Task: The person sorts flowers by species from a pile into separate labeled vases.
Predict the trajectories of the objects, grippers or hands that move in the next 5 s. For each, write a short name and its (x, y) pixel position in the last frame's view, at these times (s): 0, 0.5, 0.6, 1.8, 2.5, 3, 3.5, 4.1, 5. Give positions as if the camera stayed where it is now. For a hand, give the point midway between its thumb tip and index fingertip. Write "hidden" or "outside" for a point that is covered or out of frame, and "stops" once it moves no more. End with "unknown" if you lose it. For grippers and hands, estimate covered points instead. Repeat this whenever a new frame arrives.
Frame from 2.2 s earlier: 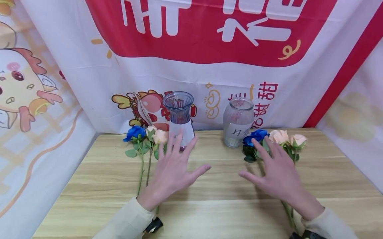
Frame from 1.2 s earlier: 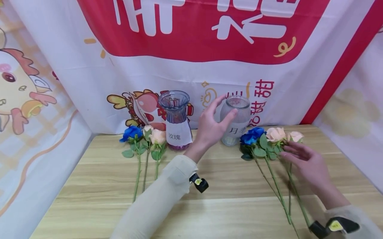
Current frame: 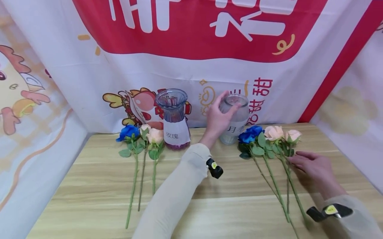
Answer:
small peach rose: (288, 161) (289, 159) (290, 157) (327, 134) (325, 122) (323, 113) (309, 96) (279, 87) (257, 90)
right hand: (289, 154) (288, 155) (286, 152) (324, 131) unknown

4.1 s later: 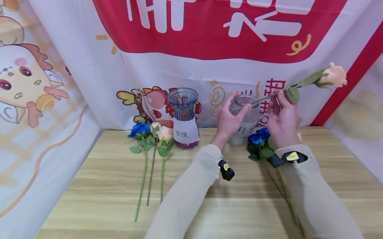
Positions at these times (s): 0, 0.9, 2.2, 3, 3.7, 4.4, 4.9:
small peach rose: (293, 88) (270, 91) (260, 95) stops
large peach rose: (284, 183) (284, 183) (284, 183) (284, 183) (294, 166) (299, 153) (316, 131)
right hand: (278, 90) (256, 93) (307, 131) (298, 156) (291, 160) (296, 149) (313, 129)

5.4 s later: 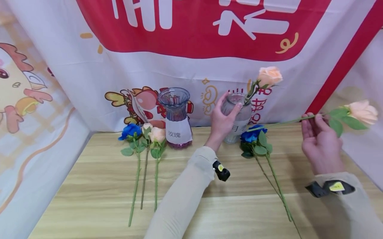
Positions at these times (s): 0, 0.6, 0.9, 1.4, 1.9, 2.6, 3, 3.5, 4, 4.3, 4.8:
large peach rose: (313, 116) (324, 99) (318, 94) (300, 87) (286, 83) (262, 92) stops
left hand: (231, 97) (231, 97) (231, 97) (231, 97) (231, 98) (231, 98) (231, 98) (230, 98) (205, 108) (169, 118) (138, 141)

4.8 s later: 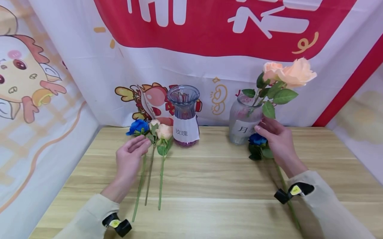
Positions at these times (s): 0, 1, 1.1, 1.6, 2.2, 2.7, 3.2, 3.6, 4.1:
small peach rose: (153, 149) (153, 151) (153, 150) (149, 140) (136, 119) (151, 105) (175, 97) (190, 96) (207, 91)
left hand: (145, 138) (151, 153) (151, 153) (149, 142) (145, 121) (163, 102) (188, 95) (203, 94) (215, 92)

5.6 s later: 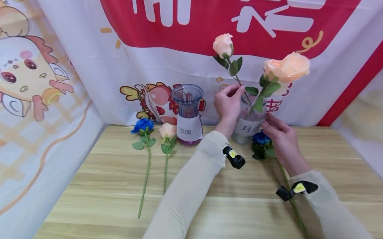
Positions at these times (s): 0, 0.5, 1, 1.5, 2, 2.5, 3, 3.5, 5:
small peach rose: (237, 78) (244, 81) (243, 81) (243, 89) (239, 86) stops
large peach rose: (167, 155) (167, 155) (167, 155) (167, 155) (167, 155) (167, 155) (167, 155) (164, 156) (153, 119)
left hand: (240, 85) (245, 92) (245, 92) (243, 93) (231, 101) (196, 122) (163, 141) (165, 152) (158, 121)

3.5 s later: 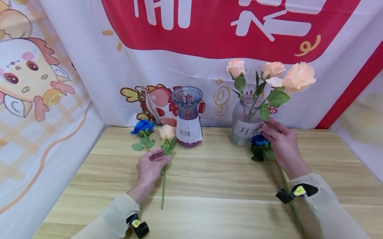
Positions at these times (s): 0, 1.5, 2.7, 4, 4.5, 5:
large peach rose: (166, 157) (156, 121) (182, 97) (223, 87) (242, 94) (251, 104)
left hand: (165, 153) (158, 122) (182, 95) (226, 89) (243, 97) (245, 107)

